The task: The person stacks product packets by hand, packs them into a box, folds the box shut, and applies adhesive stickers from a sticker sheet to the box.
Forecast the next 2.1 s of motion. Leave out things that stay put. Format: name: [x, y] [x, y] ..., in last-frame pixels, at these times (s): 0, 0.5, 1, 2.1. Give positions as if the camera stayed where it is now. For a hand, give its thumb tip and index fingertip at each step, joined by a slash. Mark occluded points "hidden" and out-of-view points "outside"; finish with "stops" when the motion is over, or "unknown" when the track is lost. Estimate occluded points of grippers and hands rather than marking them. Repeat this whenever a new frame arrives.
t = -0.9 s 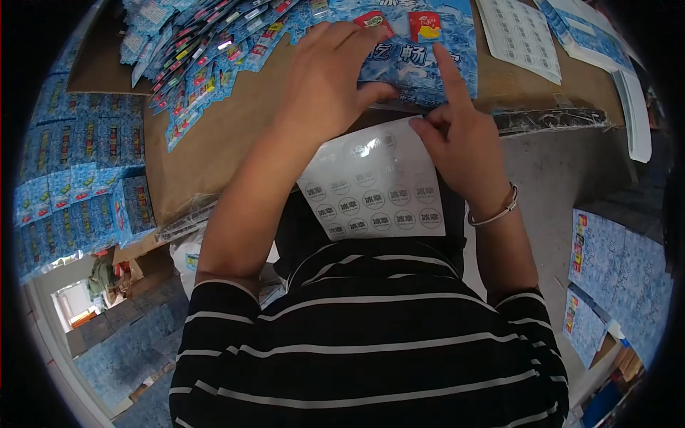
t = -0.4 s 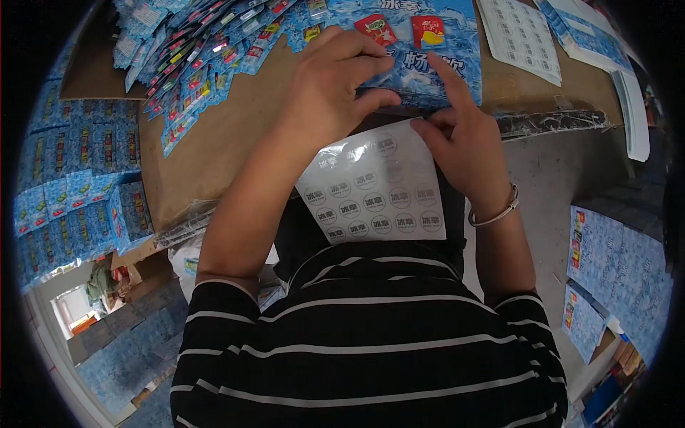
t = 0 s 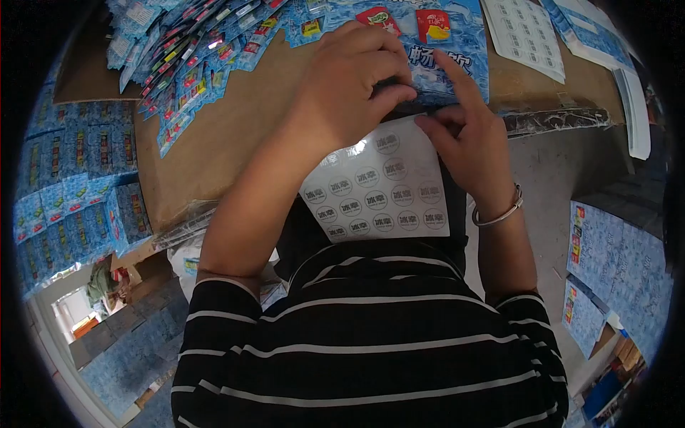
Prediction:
blue printed product box: [417, 45] [419, 47] [417, 47] [261, 66]
white sheet of round stickers: [378, 184] [379, 183] [381, 187] [369, 210]
left hand: [405, 92]/[402, 77] [416, 92]/[401, 53] [410, 66]/[376, 22] [238, 131]/[246, 72]
right hand: [421, 123]/[438, 57] [420, 122]/[437, 59] [423, 121]/[439, 56] [403, 148]/[426, 77]

